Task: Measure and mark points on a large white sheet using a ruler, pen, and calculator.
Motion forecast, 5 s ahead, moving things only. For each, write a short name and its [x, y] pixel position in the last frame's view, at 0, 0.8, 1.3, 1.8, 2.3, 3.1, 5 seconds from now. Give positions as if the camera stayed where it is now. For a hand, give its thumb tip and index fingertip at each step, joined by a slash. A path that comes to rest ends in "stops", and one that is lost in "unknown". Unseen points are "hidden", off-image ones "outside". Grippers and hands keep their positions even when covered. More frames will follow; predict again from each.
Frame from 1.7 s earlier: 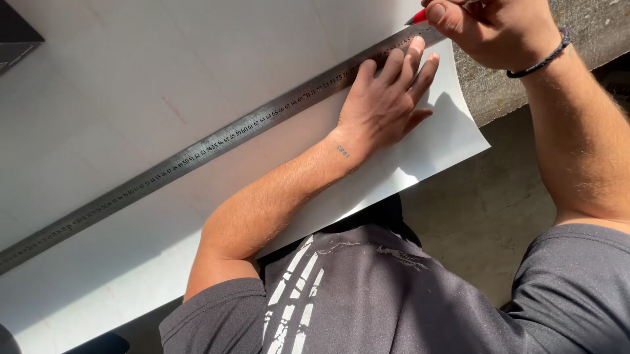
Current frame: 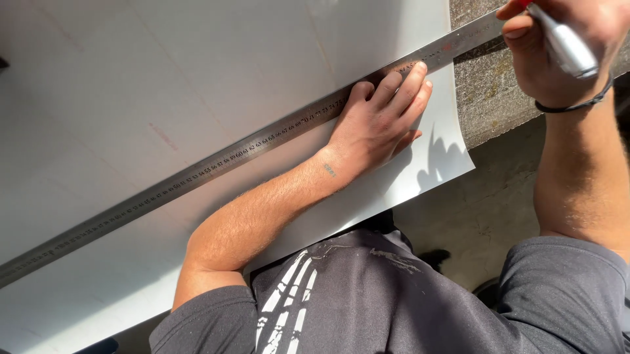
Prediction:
long steel ruler: [212, 168] [227, 155] [213, 294] [196, 251] [185, 223] [181, 203] [188, 245]
red and silver pen: hidden [533, 31] [515, 80] hidden hidden [433, 66] hidden
left hand: [420, 131]/[427, 80] [228, 212]/[163, 182] [146, 283]/[100, 299] [137, 302]/[100, 317] [106, 313]/[90, 309] [29, 272]/[14, 272] [205, 277]/[175, 262]

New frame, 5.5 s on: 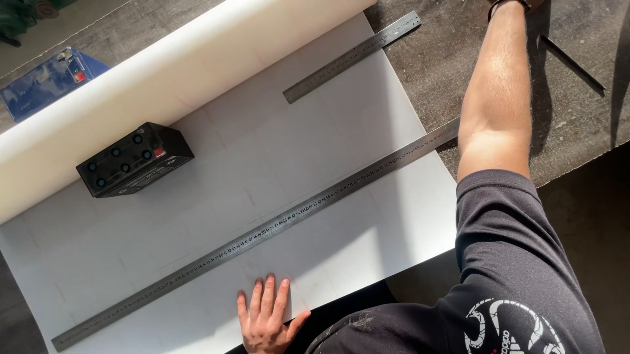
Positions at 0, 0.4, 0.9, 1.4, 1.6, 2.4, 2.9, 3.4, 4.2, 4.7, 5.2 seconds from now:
red and silver pen: hidden hidden [260, 90] [253, 127] [257, 128] [292, 130] [276, 147] [238, 160] [247, 149] [246, 153] [246, 164]
white calculator with green keys: hidden hidden [240, 133] [221, 139] [225, 142] [264, 147] [249, 152] [213, 162] [219, 158] stops
left hand: [310, 311]/[285, 281] [308, 287]/[283, 260] [299, 273]/[272, 249] [296, 271]/[269, 246] [289, 275]/[269, 247] [264, 172]/[239, 146] [243, 180]/[226, 154] [219, 183]/[197, 159] [219, 182]/[202, 157] [218, 182]/[200, 157] [213, 179]/[195, 158]

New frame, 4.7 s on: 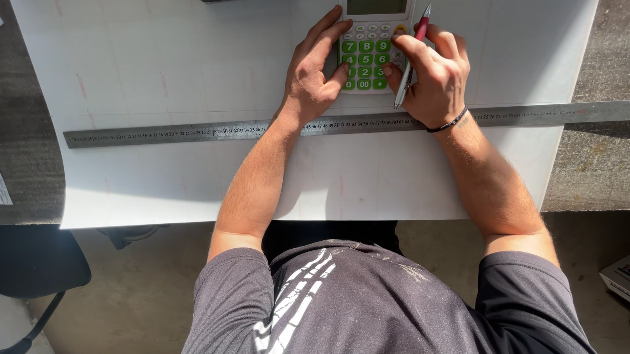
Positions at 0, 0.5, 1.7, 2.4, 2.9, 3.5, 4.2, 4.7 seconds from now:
red and silver pen: [412, 57] [405, 70] [399, 73] [405, 68] [399, 58] [404, 55] [401, 45] [393, 59]
white calculator with green keys: [374, 40] [374, 39] [368, 37] [366, 40] [364, 40] [364, 40] [357, 33] [355, 29]
left hand: [342, 70]/[349, 26] [341, 62]/[346, 24] [341, 64]/[345, 30] [340, 65]/[344, 32] [338, 65]/[343, 34] [344, 62]/[340, 54] [330, 55]/[331, 30] [326, 50]/[328, 34]
right hand: [389, 67]/[394, 38] [393, 70]/[382, 59] [389, 78]/[375, 65] [390, 70]/[379, 62] [381, 74]/[374, 46] [391, 68]/[379, 42] [398, 58]/[377, 39] [390, 67]/[375, 56]

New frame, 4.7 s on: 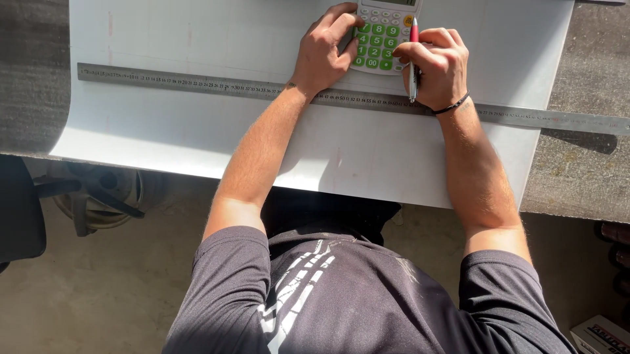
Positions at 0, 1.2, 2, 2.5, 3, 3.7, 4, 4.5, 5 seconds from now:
red and silver pen: [413, 60] [435, 38] [423, 46] [444, 42] [439, 56] [442, 53] [451, 46] [460, 37] [428, 37]
left hand: [354, 42]/[360, 25] [356, 45]/[365, 14] [368, 41]/outside [366, 41]/[370, 30] [365, 39]/[370, 18] [368, 39]/outside [369, 34]/outside [359, 34]/[367, 14] [364, 32]/[366, 8]
right hand: [409, 68]/[399, 54] [431, 50]/[416, 21] [414, 58]/[403, 38] [434, 52]/[420, 36] [434, 65]/[416, 51] [433, 63]/[418, 45] [441, 55]/[427, 36] [451, 44]/[440, 21] [411, 68]/[416, 10]

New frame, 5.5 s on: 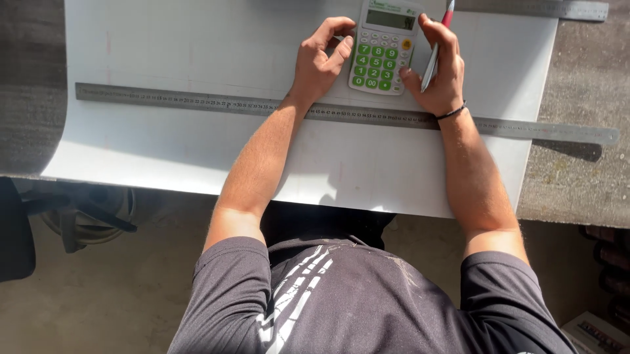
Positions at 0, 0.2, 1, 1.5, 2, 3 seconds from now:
red and silver pen: [437, 46] [409, 59] [450, 183] [458, 181] [461, 163] [459, 214]
white calculator with green keys: [385, 45] [392, 44] [398, 68] hidden hidden hidden
left hand: [349, 43]/[353, 28] [296, 70]/[301, 56] [172, 160]/[142, 130] [167, 146]/[128, 108] [189, 158]/[159, 124] [194, 181]/[167, 151]
right hand: [405, 67]/[426, 26] [385, 96]/[395, 42] [432, 175]/[438, 177] [436, 186]/[449, 161] [444, 172]/[449, 148] [444, 201]/[446, 200]

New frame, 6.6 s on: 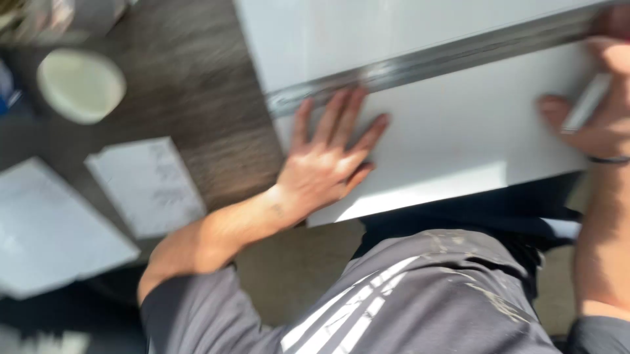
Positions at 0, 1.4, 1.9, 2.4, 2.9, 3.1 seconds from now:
long steel ruler: [586, 22] [509, 29] [514, 50] [511, 54] stops
red and silver pen: [593, 94] hidden [406, 41] [388, 56] [393, 60] [392, 61]
left hand: [378, 160]/[385, 112] [392, 158]/[400, 115] stops

